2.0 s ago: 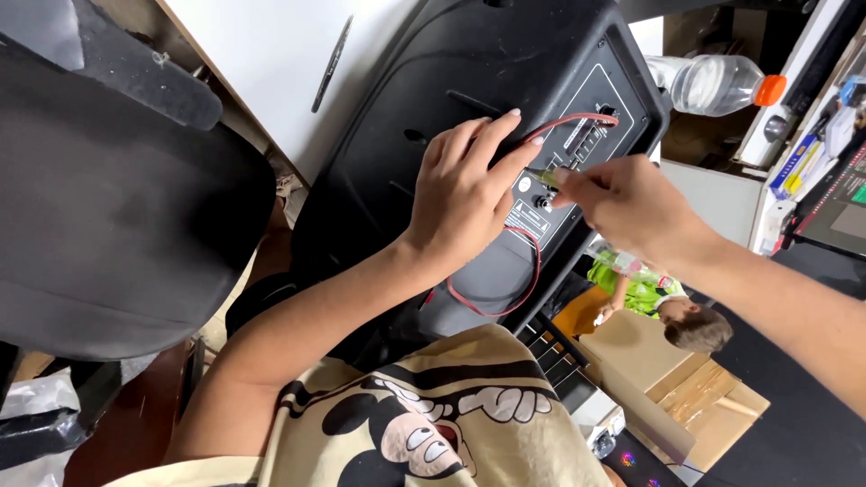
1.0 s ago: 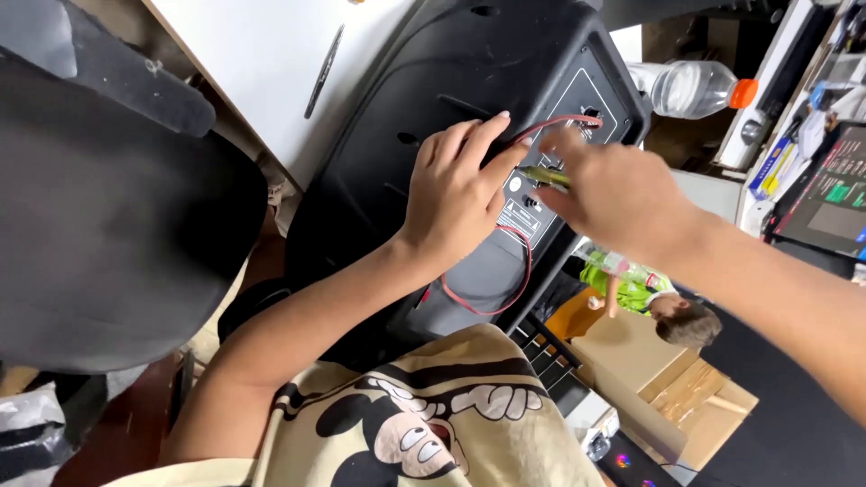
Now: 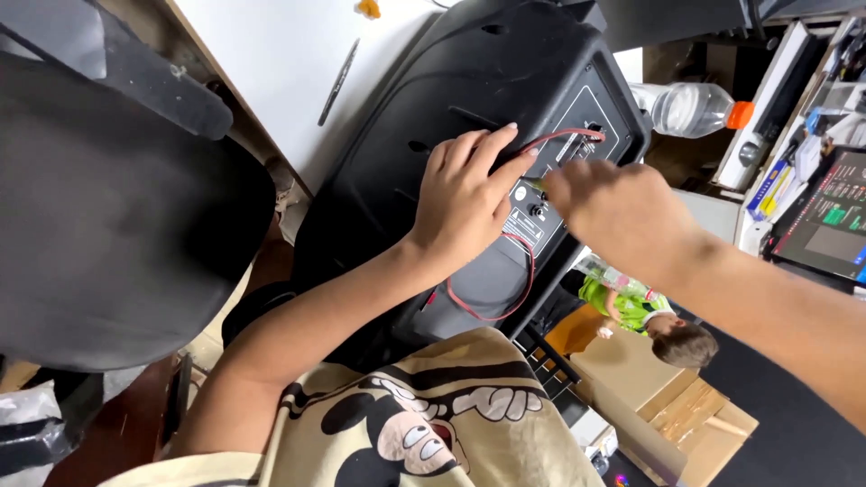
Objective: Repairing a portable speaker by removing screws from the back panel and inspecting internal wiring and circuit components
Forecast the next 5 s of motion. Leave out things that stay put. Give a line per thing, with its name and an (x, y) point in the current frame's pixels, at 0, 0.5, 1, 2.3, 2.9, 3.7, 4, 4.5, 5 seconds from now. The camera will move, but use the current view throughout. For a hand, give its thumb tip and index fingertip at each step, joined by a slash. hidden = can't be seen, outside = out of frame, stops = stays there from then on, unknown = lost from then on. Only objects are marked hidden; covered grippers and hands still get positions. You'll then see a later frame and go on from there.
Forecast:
green precision screwdriver: (539, 184) (538, 184) (545, 185) (541, 186) (540, 184) (535, 189) (539, 188) (545, 188) (563, 273)
left hand: (498, 182)/(528, 157) (500, 183)/(528, 155) (494, 179)/(529, 155) (490, 187)/(526, 156) (490, 184)/(530, 154) (495, 192)/(531, 157) (497, 192)/(536, 158) (504, 171)/(513, 163) (316, 3)/outside
right hand: (584, 195)/(577, 197) (586, 189)/(578, 193) (595, 194)/(573, 179) (588, 196)/(556, 179) (544, 170)/(546, 209) (564, 195)/(569, 203) (547, 192)/(560, 213) (547, 185)/(576, 222) (562, 274)/(555, 260)

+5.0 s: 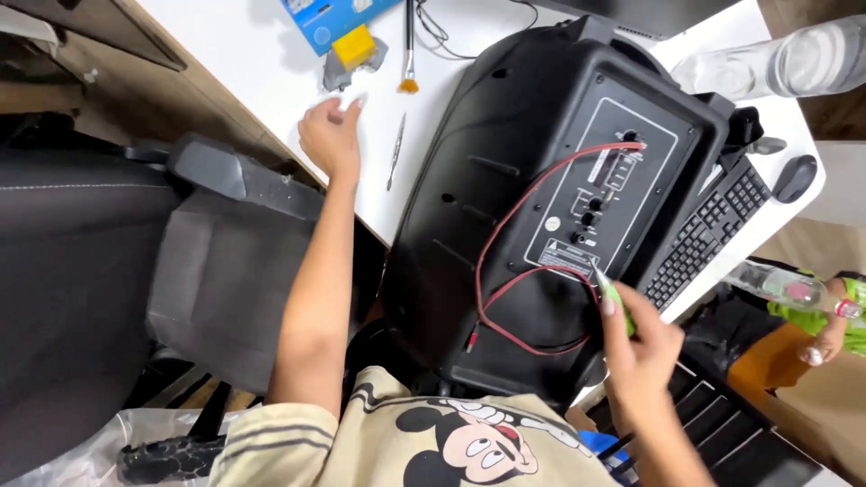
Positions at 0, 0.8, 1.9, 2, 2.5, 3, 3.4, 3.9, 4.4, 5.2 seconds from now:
green precision screwdriver: (613, 300) (607, 331) (625, 327) (628, 326) (643, 332) (651, 337) (637, 338) (605, 364) (622, 385) (642, 394)
small black screw: hidden hidden hidden hidden hidden hidden hidden (538, 307) (584, 335) (581, 324)
left hand: (359, 99)/(341, 102) (357, 84)/(340, 92) (350, 89)/(342, 90) (351, 88)/(342, 90) (352, 88)/(341, 88) (354, 86)/(343, 93) (433, 179)/(426, 185) (542, 288)/(528, 285) (580, 321)/(587, 312) (582, 332)/(591, 324)
right hand: (609, 302)/(604, 286) (601, 334)/(604, 317) (621, 328)/(623, 313) (623, 328)/(624, 312) (639, 332)/(640, 315) (647, 338)/(648, 320) (634, 341)/(634, 321) (604, 372)/(597, 347) (620, 395)/(612, 367) (639, 400)/(634, 382)

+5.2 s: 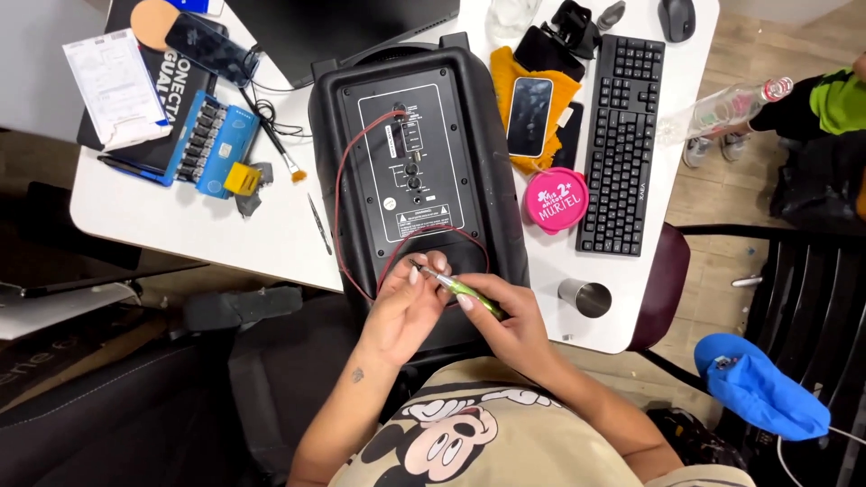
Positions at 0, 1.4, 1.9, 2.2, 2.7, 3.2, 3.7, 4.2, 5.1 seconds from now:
green precision screwdriver: (464, 291) (455, 248) (467, 140) (449, 102) (355, 118) (357, 120) (348, 122) (349, 120) (331, 130)
red and black cable: (396, 250) (396, 250) (422, 239) (456, 223) (442, 224) (427, 223) (393, 248) stops
small black screw: (415, 266) (404, 229) (439, 113) (393, 118) (327, 149) (331, 151) (324, 149) hidden hidden
left hand: (420, 272)/(426, 262) (385, 251)/(395, 214) (344, 190)/(337, 174) (387, 209)/(380, 218) (358, 215)/(369, 228) (356, 214)/(368, 225) (347, 188)/(346, 188) (344, 140)/(328, 148) (338, 151)/(334, 161)
right hand: (464, 297)/(451, 285) (466, 259)/(467, 241) (481, 156)/(486, 136) (452, 110)/(449, 92) (347, 123)/(350, 115) (351, 124)/(353, 119) (336, 130)/(338, 119) (317, 130)/(330, 127) (337, 141)/(353, 126)

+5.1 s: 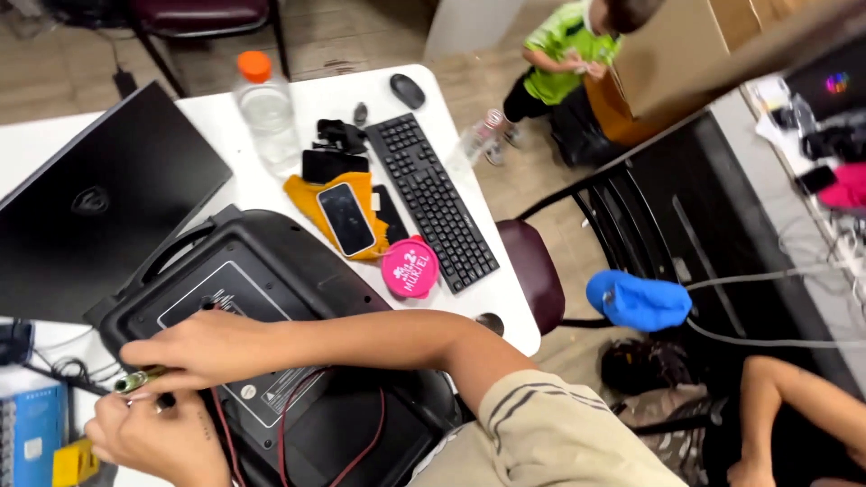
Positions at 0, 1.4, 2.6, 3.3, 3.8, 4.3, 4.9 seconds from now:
green precision screwdriver: (138, 379) (132, 375) (113, 392) (112, 382) (118, 380) (120, 389) (125, 402)
left hand: (163, 385)/(164, 397) (189, 386)/(165, 401) (115, 401)/(87, 409) (128, 384)/(72, 395) (121, 391)/(95, 384) (109, 398)/(98, 379) (125, 399)/(122, 394)
right hand: (143, 397)/(157, 365) (140, 406)/(142, 378) (148, 391)/(147, 395) (148, 379)/(152, 366) (153, 381)/(146, 364) (149, 389)/(133, 377) (160, 397)/(137, 398)

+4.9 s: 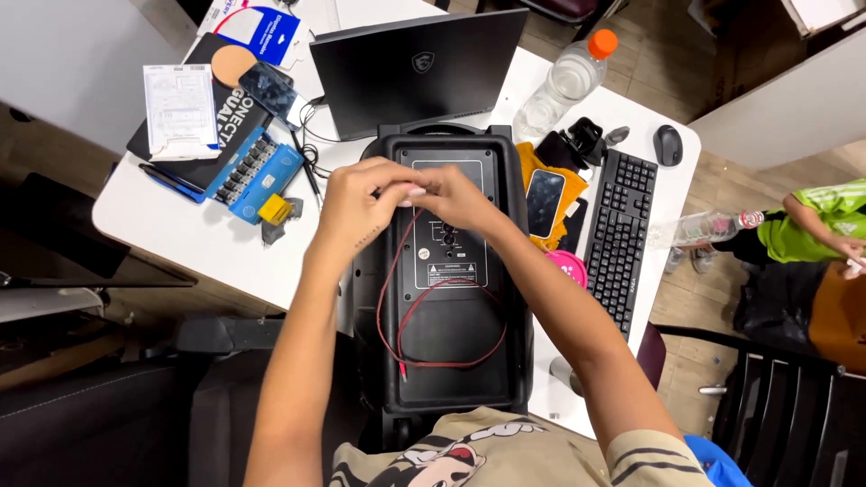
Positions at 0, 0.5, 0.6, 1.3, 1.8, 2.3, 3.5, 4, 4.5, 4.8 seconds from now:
green precision screwdriver: (401, 187) (399, 173) (400, 168) (411, 166) (410, 171) (405, 182) (408, 174) (405, 171) (402, 173) (393, 177)
left hand: (419, 182)/(424, 178) (417, 172)/(399, 158) (412, 171)/(396, 159) (416, 166)/(408, 161) (408, 171)/(421, 158) (411, 180)/(418, 170) (415, 173)/(437, 156) (418, 170)/(416, 159) (417, 172)/(425, 160) (415, 171)/(402, 166)
right hand: (401, 204)/(393, 192) (403, 189)/(404, 182) (398, 193)/(395, 174) (408, 186)/(411, 185) (400, 194)/(411, 186) (402, 203)/(394, 181) (406, 196)/(398, 189) (403, 190)/(402, 180) (400, 195)/(400, 179) (397, 195)/(394, 184)

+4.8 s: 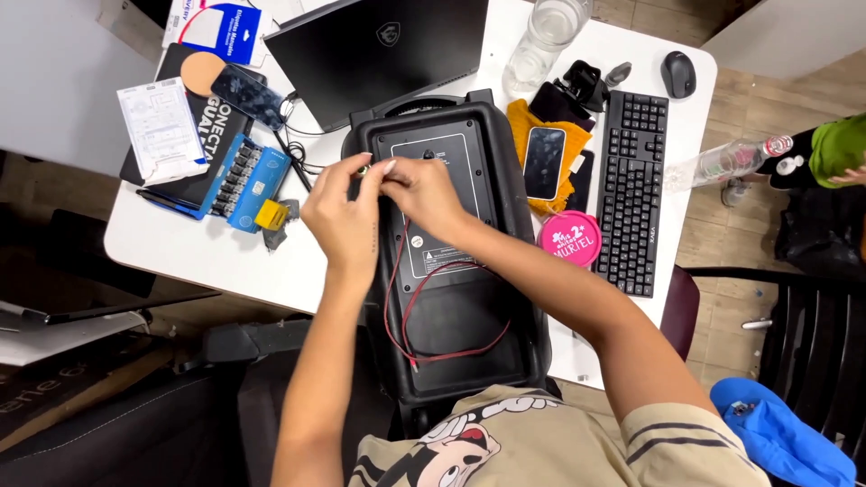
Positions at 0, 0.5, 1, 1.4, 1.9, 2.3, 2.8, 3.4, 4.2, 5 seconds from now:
green precision screwdriver: (367, 169) (379, 175) (372, 165) (374, 173) (378, 174) (379, 171) (374, 166) (406, 151) (520, 281) (528, 311)
red and black cable: (413, 295) (413, 295) (413, 295) (413, 295) (413, 295) (413, 295) (413, 295) (413, 295) (419, 289) (424, 280)
left hand: (384, 160)/(368, 157) (389, 171)/(388, 165) (384, 167)/(383, 150) (388, 168)/(372, 158) (394, 167)/(380, 157) (395, 166)/(388, 160) (394, 164)/(391, 160) (369, 238)/(357, 209) (447, 354)/(424, 325) (424, 261)/(394, 232)
right hand: (377, 185)/(372, 174) (381, 189)/(373, 176) (387, 190)/(371, 171) (380, 186)/(372, 177) (396, 181)/(380, 182) (391, 180)/(381, 179) (380, 180)/(375, 168) (387, 176)/(386, 154) (517, 295)/(515, 277) (523, 313)/(518, 303)

